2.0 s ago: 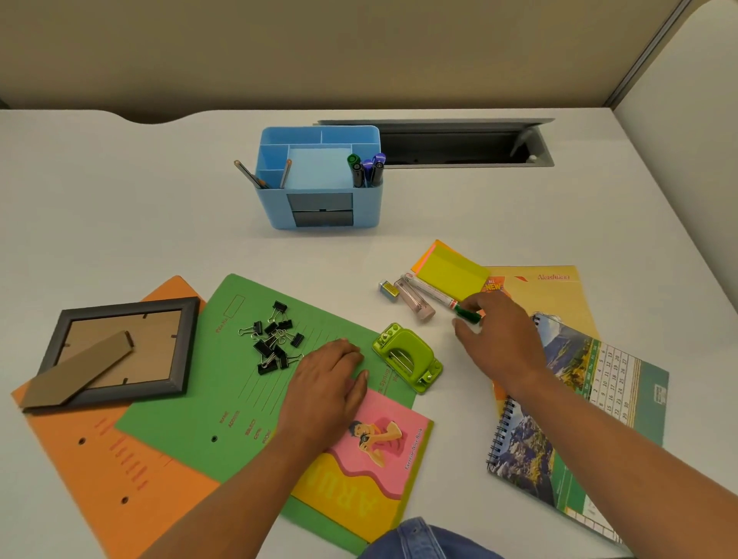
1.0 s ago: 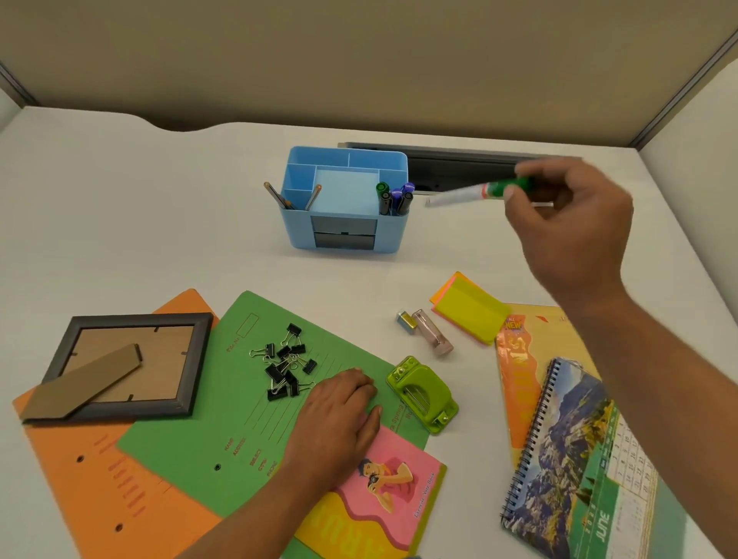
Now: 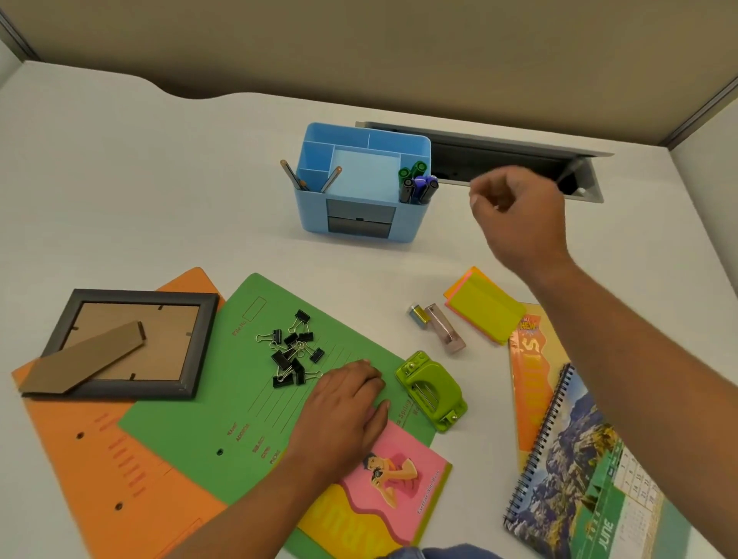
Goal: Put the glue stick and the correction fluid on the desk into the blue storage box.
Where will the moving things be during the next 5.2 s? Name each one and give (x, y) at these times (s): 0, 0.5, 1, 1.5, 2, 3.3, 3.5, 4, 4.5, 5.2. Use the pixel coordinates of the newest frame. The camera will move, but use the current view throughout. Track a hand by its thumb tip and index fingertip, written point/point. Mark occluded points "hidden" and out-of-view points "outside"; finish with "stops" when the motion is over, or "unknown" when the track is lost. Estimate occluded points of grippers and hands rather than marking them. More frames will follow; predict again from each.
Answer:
small yellow and blue box: (419, 316) (418, 315) (401, 298) (322, 149) (309, 156) hidden hidden hidden hidden hidden
small pale pink stapler: (445, 327) hidden hidden hidden (439, 320) (406, 291) (384, 266) (313, 60) (310, 132) (312, 156)
left hand: (387, 403)/(382, 386) (388, 405)/(382, 388) (379, 327)/(379, 293) (306, 157)/(312, 128) (306, 151)/(308, 140) (376, 304)/(382, 258) (381, 287)/(387, 244) (330, 74)/(307, 16) (317, 137)/(316, 117) (326, 145)/(311, 134)
right hand: (479, 196)/(470, 187) (422, 318)/(426, 306) (402, 307)/(402, 296) (405, 285)/(407, 266) (436, 314)/(436, 303) (410, 303)/(409, 279) (379, 276)/(384, 248) (426, 249)/(426, 252) (426, 298)/(426, 298) (424, 306)/(424, 305)

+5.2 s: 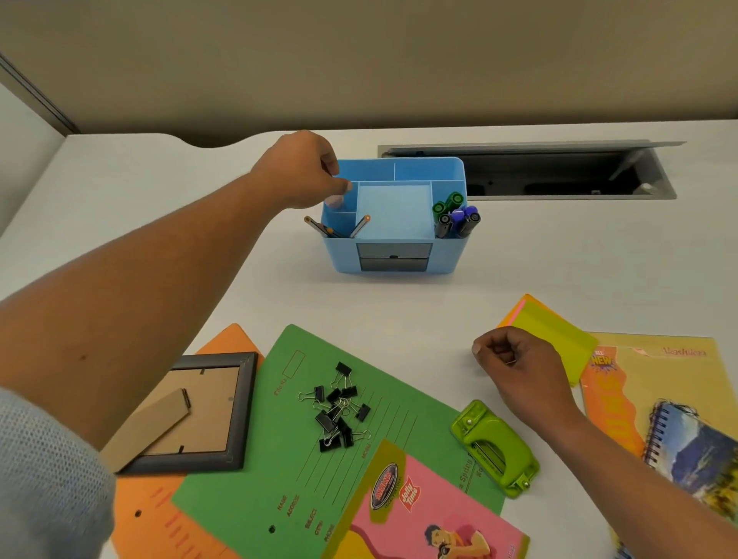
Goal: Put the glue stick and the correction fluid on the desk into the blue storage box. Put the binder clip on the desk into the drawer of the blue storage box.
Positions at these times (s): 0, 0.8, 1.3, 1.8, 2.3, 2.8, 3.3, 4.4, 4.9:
translucent grey plastic drawer: (394, 251) (394, 251) (392, 252) (387, 264) (388, 280) (387, 286) stops
black binder clip: (318, 394) (318, 394) (318, 394) (318, 394) (318, 394) (318, 394) (314, 404) (397, 262) (387, 286)
left hand: (349, 184)/(332, 174) (315, 381)/(298, 365) (328, 417)/(310, 395) (327, 416)/(308, 393) (327, 416)/(309, 392) (307, 406)/(305, 399) (310, 402)/(307, 403) (317, 402)/(310, 383) (319, 429)/(316, 411)
right hand: (475, 347)/(475, 348) (449, 369)/(449, 365) (395, 268)/(392, 263) (367, 265)/(372, 278) (365, 291)/(371, 306) (369, 388)/(370, 385) (359, 401)/(362, 394) (401, 254)/(397, 247) (387, 260)/(387, 253)

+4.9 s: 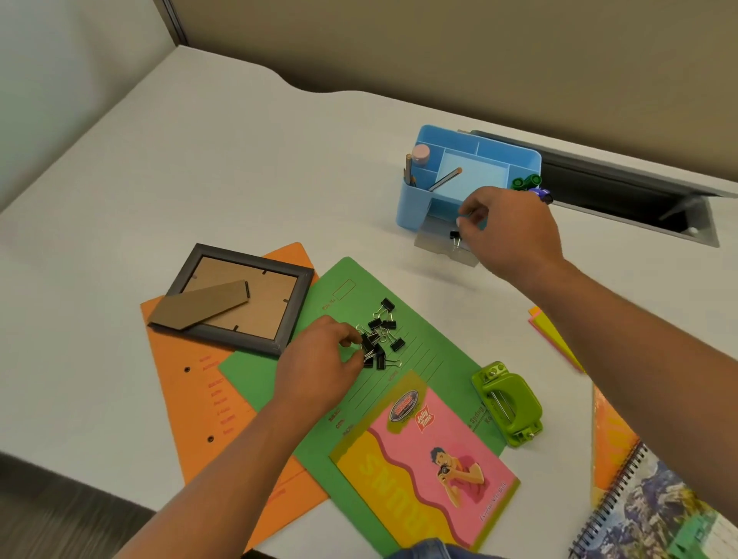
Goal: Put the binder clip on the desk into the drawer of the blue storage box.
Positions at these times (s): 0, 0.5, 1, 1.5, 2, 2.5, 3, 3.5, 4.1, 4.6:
black binder clip: hidden (362, 366) (369, 380) (395, 346) (457, 237) (444, 238) stops
black binder clip: hidden hidden hidden hidden hidden (347, 361) (343, 350) (343, 350) (426, 288) (468, 235)
left hand: (363, 342)/(361, 329) (368, 365)/(358, 355) (379, 390)/(364, 379) (401, 371)/(391, 348) (363, 332)/(362, 318) (366, 356)/(361, 329) (349, 354)/(348, 333) (353, 350)/(340, 340) (396, 329)/(384, 306) (374, 346)/(365, 318)
right hand: (464, 214)/(464, 209) (416, 341)/(414, 340) (370, 376)/(374, 365) (390, 346)/(387, 318) (457, 238)/(469, 233) (447, 231)/(451, 222) (411, 302)/(415, 306) (392, 335)/(389, 330) (436, 292)/(434, 287) (480, 228)/(486, 230)

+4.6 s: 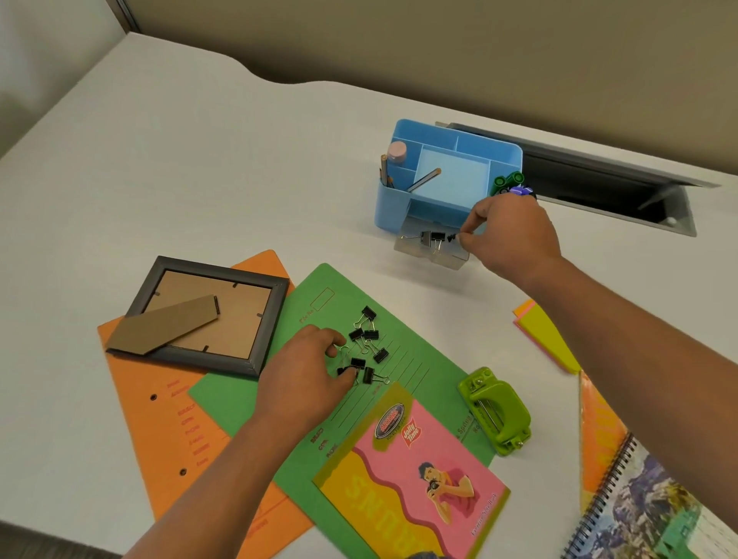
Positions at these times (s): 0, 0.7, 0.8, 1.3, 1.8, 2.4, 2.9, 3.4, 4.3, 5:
black binder clip: (345, 371) (347, 372) (361, 368) (369, 321) (449, 236) (447, 226) stops
black binder clip: (357, 363) (357, 363) (357, 363) (357, 363) (357, 363) (357, 363) (351, 370) (340, 375) (461, 238) (453, 252)
left hand: (356, 360)/(346, 330) (360, 367)/(356, 355) (369, 367)/(364, 356) (373, 333)/(371, 324) (346, 329)/(338, 324) (363, 364)/(363, 337) (359, 363)/(355, 356) (350, 375)/(349, 356) (368, 346)/(361, 323) (364, 334)/(357, 323)
right hand: (463, 229)/(469, 231) (435, 305)/(439, 305) (416, 325)/(416, 314) (390, 331)/(386, 317) (470, 232)/(467, 229) (453, 285)/(455, 287) (408, 349)/(409, 349) (397, 356)/(396, 354) (468, 232)/(468, 228) (435, 326)/(437, 332)

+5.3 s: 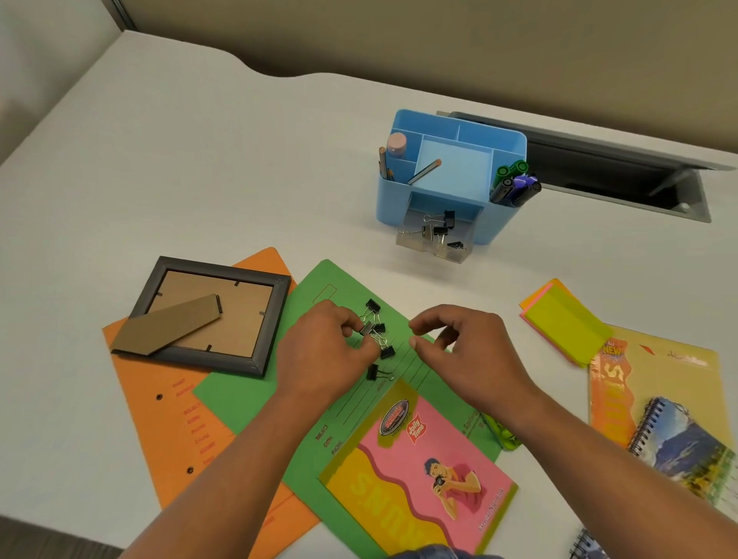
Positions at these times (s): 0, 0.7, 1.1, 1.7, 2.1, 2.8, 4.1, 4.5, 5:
black binder clip: (366, 328) (425, 219) (420, 231) stops
black binder clip: (372, 372) (372, 372) (372, 372) (391, 352) (430, 282) (459, 233) stops
black binder clip: (372, 305) (372, 305) (372, 305) (372, 305) (372, 305) (372, 305) (370, 314) (429, 270) (411, 222)
left hand: (372, 331)/(362, 324) (375, 314)/(368, 311) (362, 356)/(373, 334) (401, 356)/(395, 335) (414, 317)/(405, 281) (365, 322)/(360, 296) (381, 316)/(370, 307) (409, 308)/(395, 271) (376, 319)/(376, 303)
right hand: (411, 339)/(408, 328) (434, 221)/(434, 219) (443, 242)/(445, 243) (428, 327)/(427, 321) (446, 280)/(446, 272) (479, 248)/(481, 243) (405, 321)/(403, 318) (432, 267)/(434, 262) (444, 241)/(443, 243)

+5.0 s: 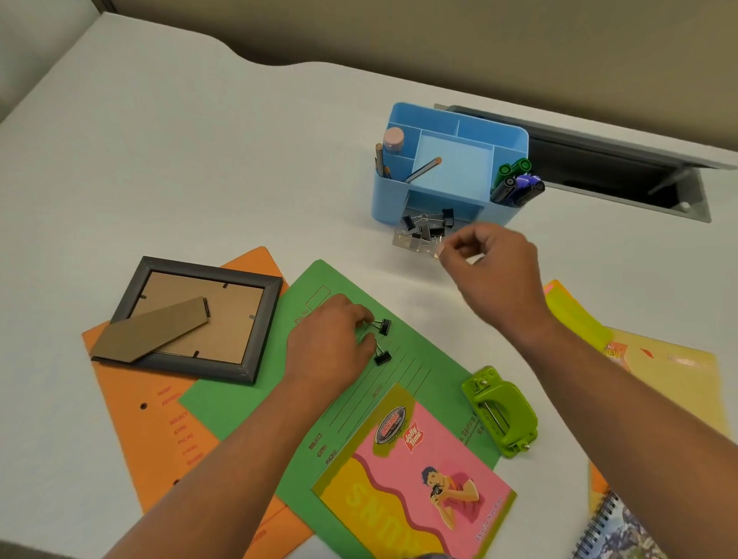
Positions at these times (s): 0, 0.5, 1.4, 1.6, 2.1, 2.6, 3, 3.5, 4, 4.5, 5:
translucent grey plastic drawer: (430, 235) (430, 235) (430, 235) (430, 235) (430, 235) (430, 235) (430, 235) (430, 235) (434, 236) (441, 213) (440, 207)
black binder clip: (384, 327) (385, 324) (456, 224) (452, 224) (440, 228) (440, 228) (440, 228) (440, 228) (439, 230) hidden hidden
black binder clip: (382, 357) (382, 357) (382, 357) (384, 361) (381, 357) (382, 348) (399, 331) (461, 228) (460, 233) hidden hidden
left hand: (372, 325)/(372, 307) (377, 321)/(375, 317) (396, 348)/(386, 324) (396, 354)/(384, 341) (385, 354)/(377, 349) (388, 345)/(371, 334) (413, 338)/(393, 315) (375, 322)/(351, 303) (371, 325)/(350, 307) stops
right hand: (443, 245)/(443, 247) (400, 328)/(397, 310) (451, 231)/(456, 221) (457, 223)/(460, 212) (420, 305)/(424, 302) (416, 330)/(415, 327) (412, 319)/(407, 315) (480, 198)/(474, 197) (435, 269)/(427, 256) (429, 252)/(436, 225) (421, 246)/(430, 215)

